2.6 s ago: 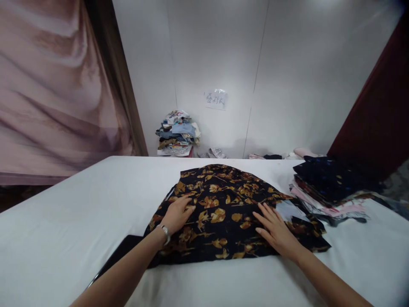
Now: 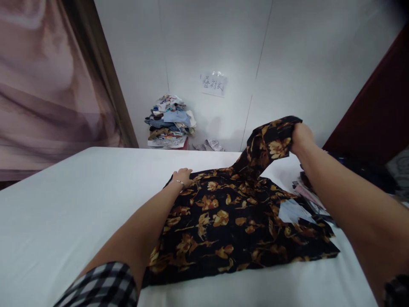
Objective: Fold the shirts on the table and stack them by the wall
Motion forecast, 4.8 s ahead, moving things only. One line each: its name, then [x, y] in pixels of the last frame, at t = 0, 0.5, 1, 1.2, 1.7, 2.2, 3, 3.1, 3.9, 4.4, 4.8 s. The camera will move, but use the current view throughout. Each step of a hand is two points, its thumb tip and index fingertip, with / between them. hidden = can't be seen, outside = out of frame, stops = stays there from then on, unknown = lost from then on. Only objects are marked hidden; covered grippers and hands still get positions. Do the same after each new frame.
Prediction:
black shirt with gold floral print: [233, 222] [231, 219] [235, 231] [237, 233] [237, 238] [239, 240] [230, 229] [231, 230] [231, 232] [223, 232] [219, 230]
left hand: [192, 181]/[193, 173] [184, 176]/[187, 174] [181, 204]/[186, 205] [178, 216]/[184, 215] [171, 222]/[178, 224] [211, 236]/[215, 224] [200, 235]/[192, 219] [212, 237]/[208, 220] [158, 238]/[153, 231] [141, 220]/[142, 228] [149, 220]/[153, 225]

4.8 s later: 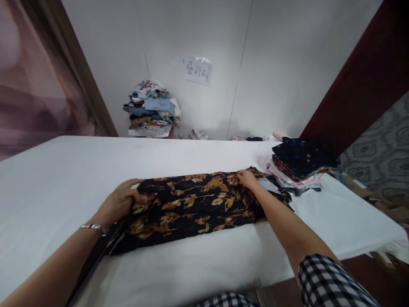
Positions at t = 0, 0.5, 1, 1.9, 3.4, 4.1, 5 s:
black shirt with gold floral print: [201, 205] [199, 204] [200, 202] [225, 198] [238, 198] [205, 202] [227, 198]
left hand: [134, 199]/[138, 203] [153, 199]/[160, 193] [160, 206]/[169, 201] [147, 195]/[136, 193] [190, 181]/[185, 180] [157, 194]/[151, 191] [209, 184]/[204, 175]
right hand: [239, 175]/[237, 178] [229, 178]/[228, 171] [236, 177]/[241, 172] [202, 205]/[203, 192] [220, 184]/[217, 174] [200, 207]/[199, 192] [224, 181]/[217, 183]

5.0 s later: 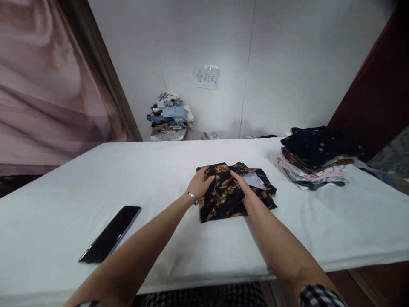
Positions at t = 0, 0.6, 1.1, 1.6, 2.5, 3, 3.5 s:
black shirt with gold floral print: [233, 191] [231, 192] [229, 194] [227, 196] [224, 174] [220, 199] [220, 199]
left hand: [214, 175]/[210, 167] [210, 191]/[207, 181] [209, 183]/[207, 177] [228, 171]/[227, 162] [193, 183]/[194, 166] [192, 190]/[188, 186] [192, 189]/[189, 194]
right hand: [228, 173]/[222, 175] [226, 183]/[227, 171] [248, 208]/[249, 204] [237, 200]/[235, 207] [248, 189]/[246, 183] [249, 199]/[253, 185] [244, 196]/[245, 181]

